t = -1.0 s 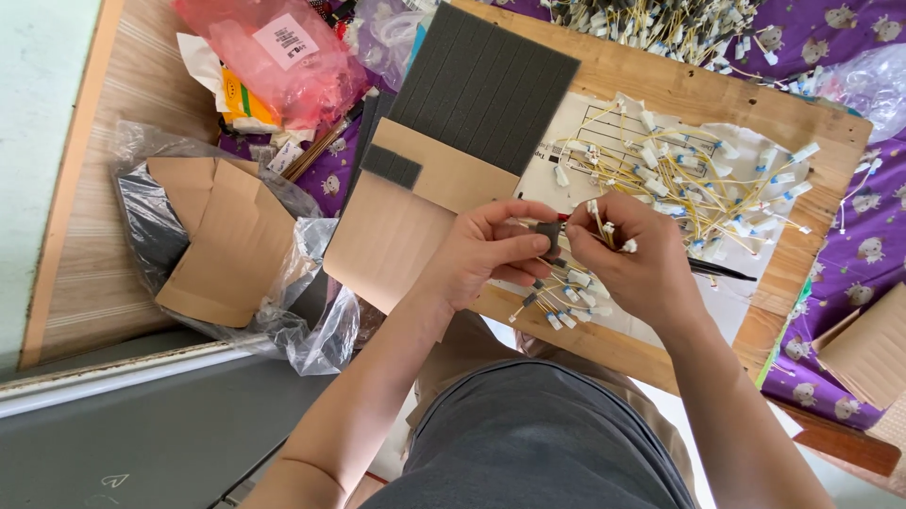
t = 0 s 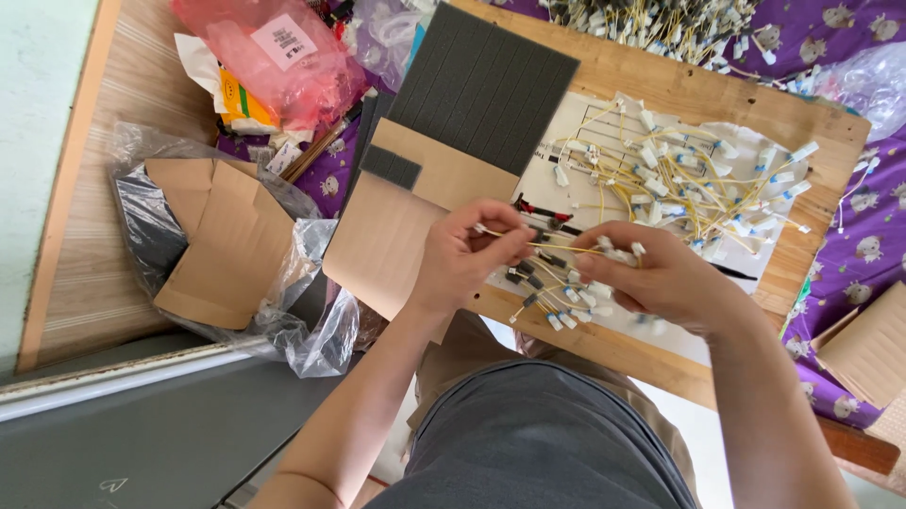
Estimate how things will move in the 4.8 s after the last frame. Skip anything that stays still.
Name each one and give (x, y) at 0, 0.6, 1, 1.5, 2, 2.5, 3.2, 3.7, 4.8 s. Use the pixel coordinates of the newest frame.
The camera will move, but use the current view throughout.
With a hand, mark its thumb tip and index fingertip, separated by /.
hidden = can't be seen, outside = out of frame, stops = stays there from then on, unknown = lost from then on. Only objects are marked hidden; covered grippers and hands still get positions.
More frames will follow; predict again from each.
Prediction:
small dark gray foam strip: hidden hidden (461, 240) (478, 205) (520, 230) (533, 226) (535, 225) (541, 217) (541, 230)
yellow wire with white connectors: hidden hidden hidden hidden (538, 215) (539, 220) (541, 222) (542, 214) (537, 248)
small bunch of yellow wires with white connectors: (620, 252) (588, 237) (582, 234) (574, 229) (567, 224) (580, 214) (579, 215) (594, 218) (586, 271)
left hand: (528, 237)/(524, 226) (495, 230)/(501, 209) (480, 207)/(465, 230) (470, 213)/(462, 196) (504, 236)/(502, 229) (523, 235)/(520, 232) (526, 231)/(521, 234) (512, 217)/(512, 223) (536, 250)/(537, 247)
right hand: (575, 262)/(572, 262) (576, 249)/(567, 194) (532, 232)/(538, 183) (528, 220)/(540, 196) (548, 222)/(545, 217) (555, 224)/(554, 209) (558, 227)/(556, 212) (564, 206)/(564, 209) (552, 260)/(548, 262)

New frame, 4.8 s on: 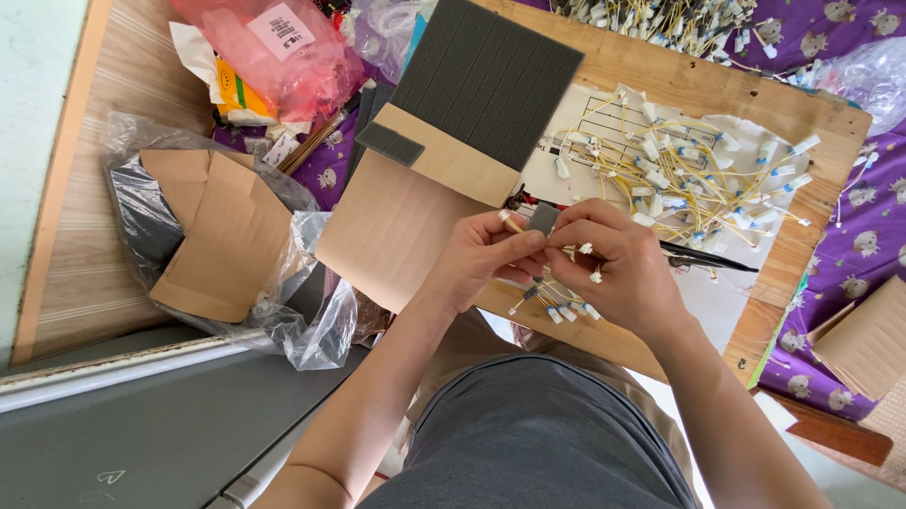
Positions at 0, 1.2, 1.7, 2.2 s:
small bunch of yellow wires with white connectors: (589, 260) (612, 233) (660, 232) (596, 234)
left hand: (538, 240)/(538, 237) (535, 261)/(538, 176) (534, 243)/(531, 227) (556, 234)/(556, 207)
right hand: (554, 249)/(550, 251) (568, 241)/(570, 247) (632, 193)/(603, 197) (579, 233)/(560, 202)

